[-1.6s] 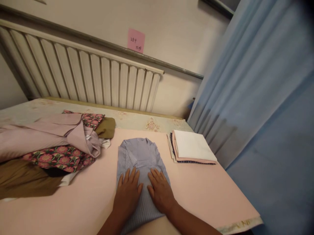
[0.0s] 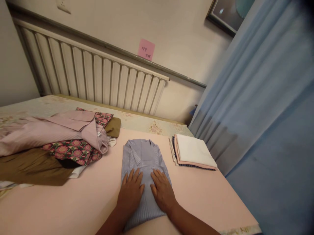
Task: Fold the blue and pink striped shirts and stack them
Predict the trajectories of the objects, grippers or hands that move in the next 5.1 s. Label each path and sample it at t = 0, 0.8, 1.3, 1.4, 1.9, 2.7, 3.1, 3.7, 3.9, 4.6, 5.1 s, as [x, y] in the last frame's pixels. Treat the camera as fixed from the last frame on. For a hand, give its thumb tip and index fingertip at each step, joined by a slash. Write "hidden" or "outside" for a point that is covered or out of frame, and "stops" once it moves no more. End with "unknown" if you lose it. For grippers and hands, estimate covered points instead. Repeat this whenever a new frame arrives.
right hand: [153, 185]/[151, 174] [154, 185]/[151, 174] [154, 185]/[151, 174] [154, 185]/[151, 174] [154, 185]/[151, 174] [153, 184]/[151, 172] [152, 182]/[152, 170] [155, 147]/[154, 147] [152, 140]/[151, 138] [149, 141]/[150, 141] [142, 140]/[141, 140]

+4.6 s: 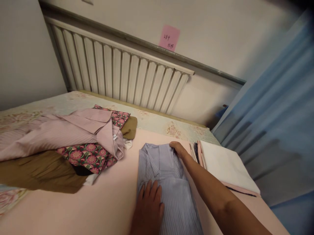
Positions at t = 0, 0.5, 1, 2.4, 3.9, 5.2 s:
blue striped shirt: [166, 187] [166, 187] [166, 186] [165, 193] stops
right hand: [168, 145]/[168, 145] [159, 144]/[158, 143] [154, 146]/[153, 148] [142, 159]/[141, 151] [179, 204]/[175, 189] [179, 204]/[175, 188]

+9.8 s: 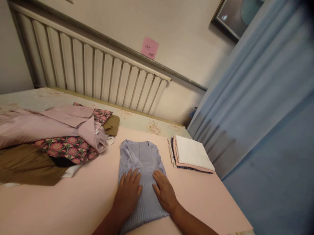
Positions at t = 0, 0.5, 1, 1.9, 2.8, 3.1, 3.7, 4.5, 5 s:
blue striped shirt: [144, 181] [144, 181] [144, 181] [144, 181] [144, 181] [144, 181] [148, 186] [154, 210] [143, 197]
left hand: [139, 185]/[141, 174] [140, 185]/[141, 174] [139, 184]/[140, 173] [138, 185]/[140, 174] [145, 215]/[149, 195] [132, 224]/[139, 205] outside/[135, 218] [131, 186]/[131, 191] [125, 174]/[125, 170]
right hand: [155, 185]/[152, 174] [155, 185]/[153, 174] [156, 185]/[153, 174] [156, 193]/[155, 180] [164, 219]/[162, 200] [169, 215]/[162, 204] [179, 217]/[170, 212] [176, 179]/[173, 183] [160, 166]/[159, 169]

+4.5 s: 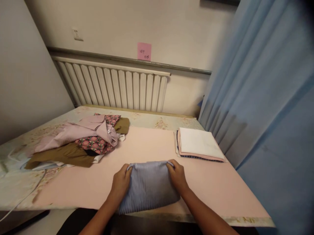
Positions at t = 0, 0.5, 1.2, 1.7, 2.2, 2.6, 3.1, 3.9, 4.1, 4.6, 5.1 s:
blue striped shirt: [149, 185] [148, 178] stops
left hand: [131, 167]/[132, 171] [132, 161]/[133, 159] [147, 176]/[148, 166] [143, 175]/[142, 165] [143, 173]/[142, 165] [152, 179]/[152, 169] [148, 178]/[148, 168] [144, 174]/[143, 165] [144, 175]/[143, 165] unknown
right hand: [168, 163]/[166, 167] [162, 155]/[161, 158] [151, 179]/[148, 170] [153, 179]/[153, 168] [157, 179]/[156, 169] stops

